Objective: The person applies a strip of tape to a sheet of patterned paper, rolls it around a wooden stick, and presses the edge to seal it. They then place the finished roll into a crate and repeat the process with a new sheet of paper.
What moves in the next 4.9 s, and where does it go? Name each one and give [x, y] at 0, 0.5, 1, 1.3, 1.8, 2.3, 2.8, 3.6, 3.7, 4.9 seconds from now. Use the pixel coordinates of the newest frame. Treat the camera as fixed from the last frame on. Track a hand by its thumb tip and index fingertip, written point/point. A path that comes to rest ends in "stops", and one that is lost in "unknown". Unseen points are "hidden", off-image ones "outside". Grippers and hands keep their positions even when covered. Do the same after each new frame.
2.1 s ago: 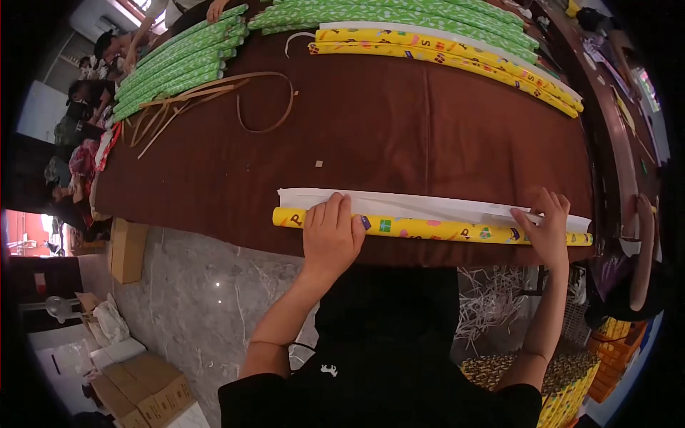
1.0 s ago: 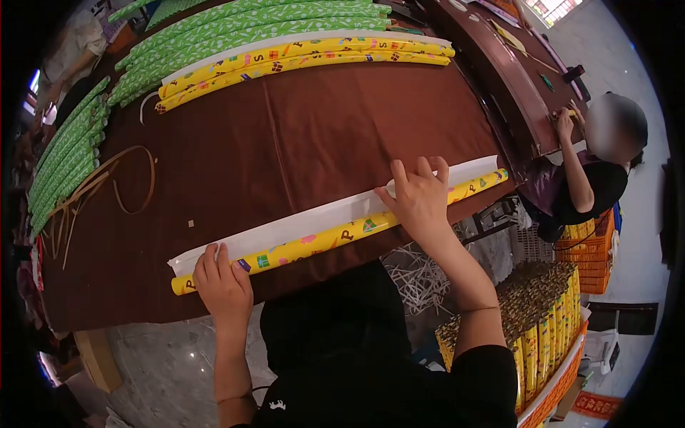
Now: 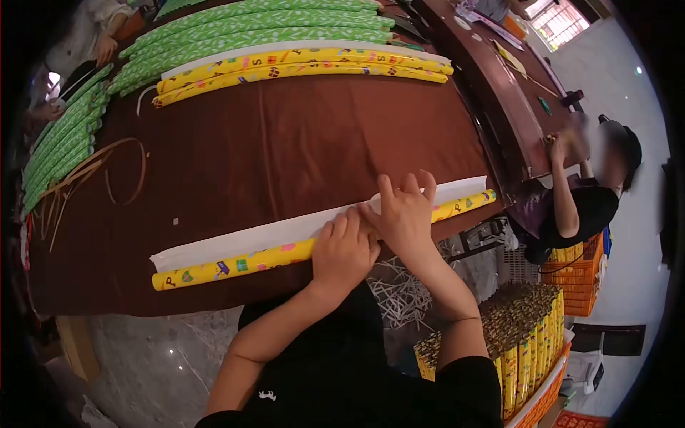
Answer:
yellow patterned paper roll: [323, 245] [353, 235] [362, 231] [362, 231] [357, 231] [326, 245] [297, 255] [321, 249] [323, 248] [320, 244]
white tape roll: [380, 202] [487, 188] hidden hidden hidden hidden hidden hidden hidden hidden
left hand: [370, 237]/[362, 218] [368, 238]/[357, 214] [366, 237]/[357, 213] [367, 237]/[357, 213] [365, 238]/[357, 214] [327, 254]/[318, 230] [297, 262]/[285, 237] [397, 229]/[392, 207] [397, 228]/[392, 205] [417, 208]/[400, 199]
right hand: [368, 202]/[387, 181] [469, 192]/[478, 180] [458, 187]/[477, 171] [456, 185]/[476, 168] [453, 185]/[471, 169] [432, 193]/[453, 179] [405, 198]/[418, 190] [424, 207]/[441, 190] [440, 203]/[457, 190] [447, 188]/[468, 174]

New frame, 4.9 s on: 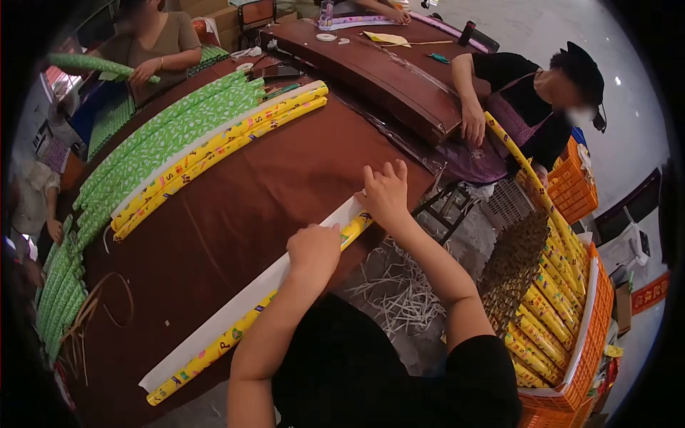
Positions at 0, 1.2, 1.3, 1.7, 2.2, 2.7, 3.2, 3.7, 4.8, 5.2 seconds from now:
yellow patterned paper roll: [272, 295] [283, 286] [283, 286] [288, 285] [265, 309] [251, 325] [234, 334] [212, 347] [216, 333] [225, 330]
white tape roll: hidden hidden [386, 167] [381, 170] [365, 172] [360, 179] [330, 168] hidden [312, 197] [312, 197]
left hand: [332, 229]/[316, 228] [358, 193]/[356, 194] [359, 194]/[356, 193] [360, 193]/[356, 192] [360, 192]/[355, 194] [364, 191]/[360, 188] [359, 180]/[351, 180] [361, 157]/[357, 163] [219, 347]/[198, 335] [222, 352]/[199, 336]
right hand: [360, 195]/[369, 172] [369, 193]/[363, 189] [367, 194]/[365, 189] [368, 197]/[369, 193] [370, 189]/[364, 183] [373, 187]/[369, 165] [354, 141]/[349, 149] [315, 286]/[301, 261] [246, 291]/[232, 271] [161, 354]/[157, 344]

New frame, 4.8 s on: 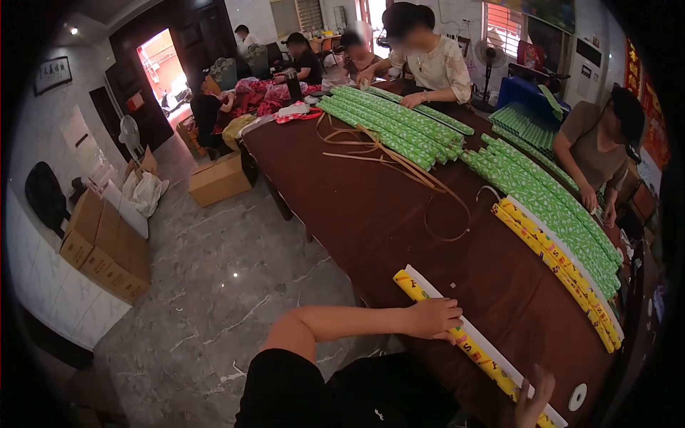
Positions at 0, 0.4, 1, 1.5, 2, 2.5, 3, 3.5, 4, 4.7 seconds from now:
yellow patterned paper roll: [473, 348] [471, 352] [469, 352] [464, 349] [460, 348] [457, 346] [458, 348] [458, 348] [465, 355] [471, 360]
left hand: [450, 345]/[458, 325] [448, 350]/[460, 327] [447, 341]/[451, 327] [403, 274]/[402, 255] [402, 271]/[401, 251] [400, 272]/[398, 250] [401, 273]/[398, 249] [402, 272]/[399, 247] [401, 272]/[400, 247] [398, 264]/[398, 245]
right hand: [523, 376]/[538, 362] [430, 284]/[433, 276] [410, 273]/[411, 265] [409, 274]/[412, 268] [411, 275]/[413, 270] [410, 275]/[414, 273] [412, 272]/[415, 272] [409, 274]/[412, 272] [411, 272]/[413, 269] [416, 264]/[414, 266]

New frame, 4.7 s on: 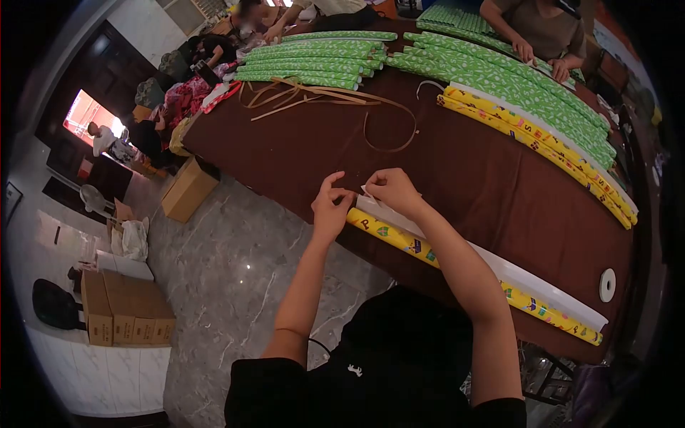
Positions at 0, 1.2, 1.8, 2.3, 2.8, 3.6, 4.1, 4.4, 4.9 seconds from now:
yellow patterned paper roll: [469, 273] [472, 278] [468, 276] [495, 284] [517, 296] [528, 297] [529, 297] [531, 299] [486, 279]
white tape backing strip: [367, 193] [408, 188] [461, 181] hidden hidden hidden hidden hidden hidden
left hand: [350, 195]/[342, 176] [447, 273]/[452, 257] [450, 277]/[455, 258] [454, 272]/[459, 254] stops
right hand: [365, 188]/[366, 191] [403, 158]/[401, 161] [463, 112]/[456, 119] unknown

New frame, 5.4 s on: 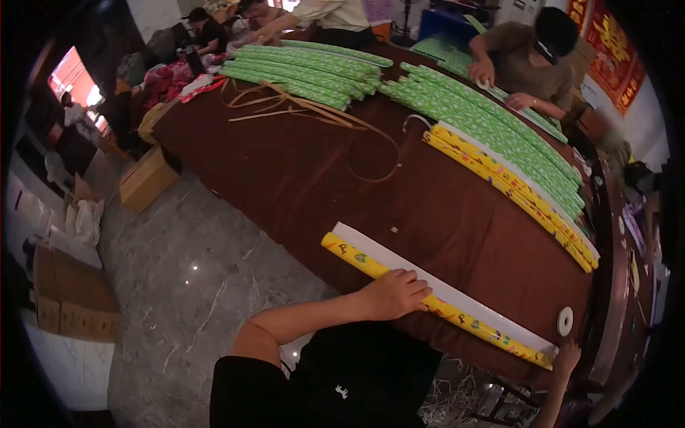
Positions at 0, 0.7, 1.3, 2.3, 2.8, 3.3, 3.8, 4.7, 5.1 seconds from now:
yellow patterned paper roll: [433, 303] [423, 300] [439, 307] [455, 312] stops
long brown strip: [395, 143] [395, 143] [397, 147] [465, 203] [483, 209] [482, 213] [493, 248] [488, 271] [490, 275]
left hand: [423, 309]/[428, 291] [422, 311]/[426, 291] [421, 307]/[429, 290] [382, 224]/[370, 208] [382, 228]/[386, 212] [372, 217]/[380, 215] [345, 226]/[354, 218] [332, 226]/[338, 218] [336, 227]/[337, 222]
right hand: [563, 347]/[563, 346] [544, 323]/[547, 318] [364, 185]/[369, 170] [435, 239]/[426, 221] [443, 230]/[439, 215] [423, 239]/[419, 229] [412, 263]/[411, 263] [408, 269]/[404, 264] [405, 271]/[406, 271]

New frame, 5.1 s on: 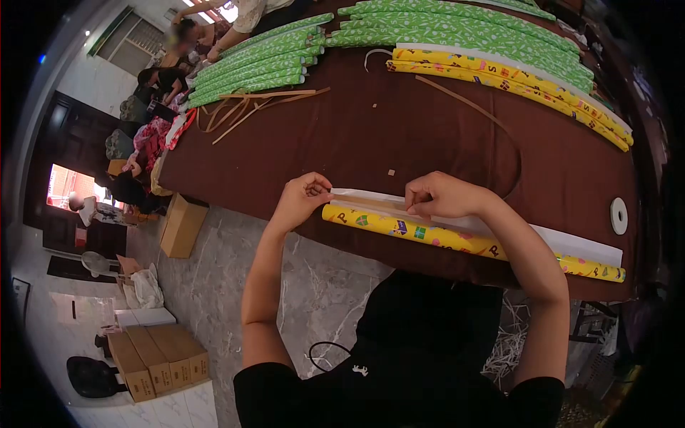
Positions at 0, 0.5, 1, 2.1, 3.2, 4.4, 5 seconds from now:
long brown strip: [517, 184] [536, 199] [535, 201] [534, 203] [534, 203] [529, 204] [551, 225]
left hand: [331, 195]/[329, 189] [333, 193]/[328, 187] [333, 193]/[328, 186] [334, 193]/[328, 185] [372, 217]/[366, 202] [413, 229]/[406, 207] [411, 231]/[404, 207]
right hand: [411, 213]/[413, 213] [412, 211]/[415, 210] [412, 210]/[414, 209] [411, 208]/[414, 206] [411, 208]/[415, 208] [421, 213]/[428, 199] [501, 221]/[510, 210]

